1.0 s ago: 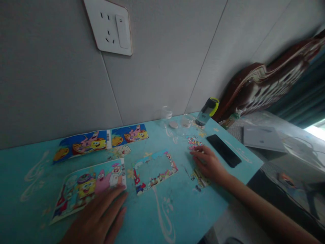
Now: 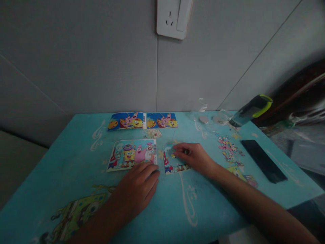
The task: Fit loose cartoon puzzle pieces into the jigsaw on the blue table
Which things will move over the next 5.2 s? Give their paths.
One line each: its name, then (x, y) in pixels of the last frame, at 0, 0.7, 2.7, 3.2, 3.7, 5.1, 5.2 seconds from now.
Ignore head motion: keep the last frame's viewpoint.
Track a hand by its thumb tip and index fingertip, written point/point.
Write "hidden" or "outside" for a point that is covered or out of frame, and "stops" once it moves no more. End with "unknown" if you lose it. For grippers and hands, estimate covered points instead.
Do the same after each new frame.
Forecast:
yellow puzzle piece: (173, 155) (196, 137) (205, 153) stops
pink and white puzzle piece: hidden hidden (221, 146) (220, 147) (204, 142) (194, 154) (194, 154)
right hand: (175, 154)/(172, 150) (199, 137)/(197, 136) (224, 144)/(226, 146) (222, 149)/(225, 150) (208, 145)/(204, 145) (198, 154)/(193, 149) (198, 154)/(193, 150)

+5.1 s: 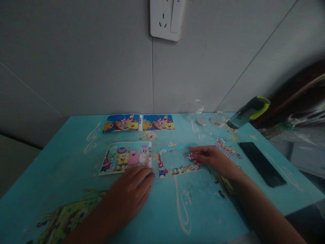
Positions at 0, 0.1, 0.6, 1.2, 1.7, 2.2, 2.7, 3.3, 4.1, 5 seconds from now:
pink and white puzzle piece: (190, 157) (191, 156) (203, 145) (215, 146) stops
pink puzzle piece: hidden hidden hidden hidden hidden hidden hidden (219, 149) (190, 162) (186, 165)
left hand: (149, 185)/(158, 177) (148, 185)/(157, 177) (147, 186)/(154, 173) (147, 183)/(155, 177) (168, 197)/(176, 190) (176, 184)/(184, 176) (171, 185)/(183, 176) (173, 185)/(183, 178) (183, 179)/(188, 172) (185, 183)/(189, 172)
right hand: (194, 156)/(189, 151) (194, 157)/(189, 153) (209, 146)/(204, 143) (229, 151)/(226, 150) (236, 154)/(231, 153) (234, 149)/(231, 149) (227, 151)/(223, 152) (219, 151)/(215, 151) (190, 161)/(188, 162) (188, 161)/(187, 163)

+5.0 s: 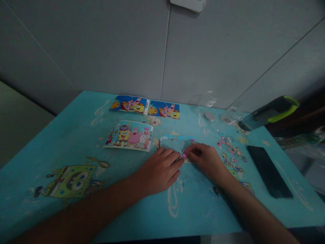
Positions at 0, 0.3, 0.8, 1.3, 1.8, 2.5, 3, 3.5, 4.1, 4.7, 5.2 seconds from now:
pink and white puzzle piece: (219, 143) (219, 143) (219, 143) (219, 143) (220, 143) (201, 145) (185, 147) stops
left hand: (180, 172)/(186, 162) (180, 172)/(186, 162) (180, 172)/(186, 162) (177, 169)/(188, 161) (173, 168)/(187, 162) (175, 170)/(188, 162) (177, 171)/(188, 162) (177, 171)/(188, 161) (176, 171)/(188, 161) (174, 170)/(187, 162) (173, 170)/(188, 162)
right hand: (187, 153)/(186, 154) (187, 153)/(186, 154) (205, 143)/(203, 144) (243, 143)/(241, 144) (225, 144)/(223, 142) (219, 144)/(218, 144) (188, 147)/(188, 151) (188, 148)/(186, 150) (190, 145)/(189, 146) (251, 133)/(248, 133) (246, 139)/(242, 141)

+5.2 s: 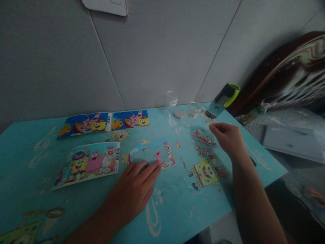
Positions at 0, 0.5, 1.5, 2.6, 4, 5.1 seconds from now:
blue and pink puzzle piece: hidden (205, 144) (160, 146) (156, 145) (156, 149) (156, 149)
right hand: (210, 128)/(209, 129) (207, 151)/(208, 151) (164, 148)/(161, 145) (160, 143)/(158, 143) (195, 129)/(190, 126) (179, 144)/(180, 143)

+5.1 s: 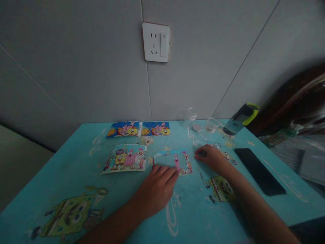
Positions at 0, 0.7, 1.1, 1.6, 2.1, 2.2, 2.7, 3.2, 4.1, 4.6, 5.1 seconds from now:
yellow puzzle piece: hidden hidden hidden hidden (178, 169) (171, 171) (167, 177) hidden hidden hidden hidden
left hand: (174, 186)/(182, 175) (171, 214)/(177, 197) (156, 217)/(165, 202) (158, 216)/(166, 203) (156, 201)/(161, 185) (160, 190)/(163, 176) (165, 181)/(169, 177) (172, 164)/(176, 155) (171, 170)/(169, 156) (171, 170)/(170, 156) (178, 176)/(178, 162)
right hand: (197, 155)/(197, 155) (197, 156)/(196, 154) (196, 154)/(193, 150) (197, 158)/(193, 152) (182, 168)/(179, 170) (175, 173)/(173, 175) (169, 182)/(168, 182) (183, 149)/(183, 151) (187, 149)/(186, 152) (184, 155)/(183, 154) (185, 153)/(183, 151)

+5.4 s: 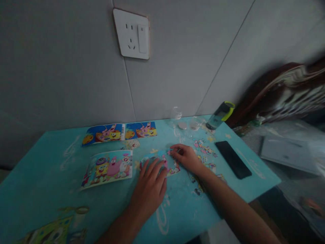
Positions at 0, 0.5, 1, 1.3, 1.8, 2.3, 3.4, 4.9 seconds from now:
multicolored puzzle piece: (170, 151) (181, 146) (180, 149) stops
pink patterned puzzle piece: hidden hidden (197, 145) (197, 144) (178, 151) (173, 153) (172, 154) (164, 170)
left hand: (165, 179)/(170, 170) (170, 187)/(173, 171) (168, 185)/(172, 170) (168, 185)/(172, 171) (170, 185)/(173, 172) (172, 188)/(175, 178) (175, 193)/(177, 192) (162, 174)/(164, 173)
right hand: (172, 152)/(170, 149) (184, 149)/(182, 145) (197, 146)/(197, 145) (197, 146)/(197, 145) (180, 150)/(179, 148) (177, 153)/(175, 152) (173, 154)/(171, 152) (167, 173)/(164, 167)

